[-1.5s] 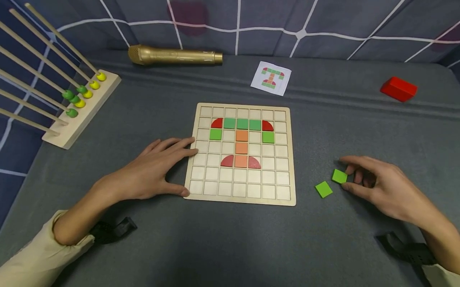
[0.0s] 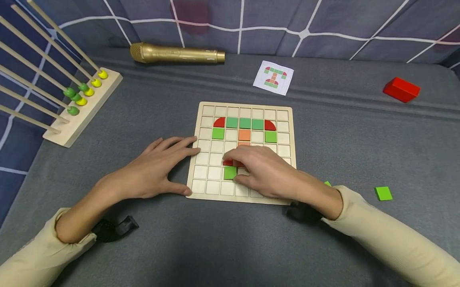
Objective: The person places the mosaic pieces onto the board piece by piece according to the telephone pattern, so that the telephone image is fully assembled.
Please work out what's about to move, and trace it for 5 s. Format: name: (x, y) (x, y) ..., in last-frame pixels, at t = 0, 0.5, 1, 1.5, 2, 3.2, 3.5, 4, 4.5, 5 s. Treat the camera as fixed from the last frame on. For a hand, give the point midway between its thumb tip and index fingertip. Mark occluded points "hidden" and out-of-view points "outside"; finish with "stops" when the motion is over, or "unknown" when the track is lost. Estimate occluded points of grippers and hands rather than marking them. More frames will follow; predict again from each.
green square mosaic tile: (328, 184) (328, 184) (328, 184) (328, 184) (326, 191) (317, 185) (286, 178) (245, 173) stops
right hand: (228, 172) (229, 176) (248, 174) (319, 179) (331, 196) (319, 193) (288, 184) (246, 178) (245, 177) (256, 178)

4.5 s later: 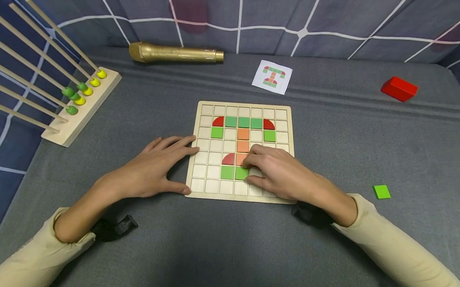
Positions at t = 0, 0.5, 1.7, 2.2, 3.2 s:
green square mosaic tile: (382, 191) (382, 191) (382, 191) (382, 189) (292, 173)
right hand: (244, 176) (255, 176) (384, 192) (383, 192) (288, 177)

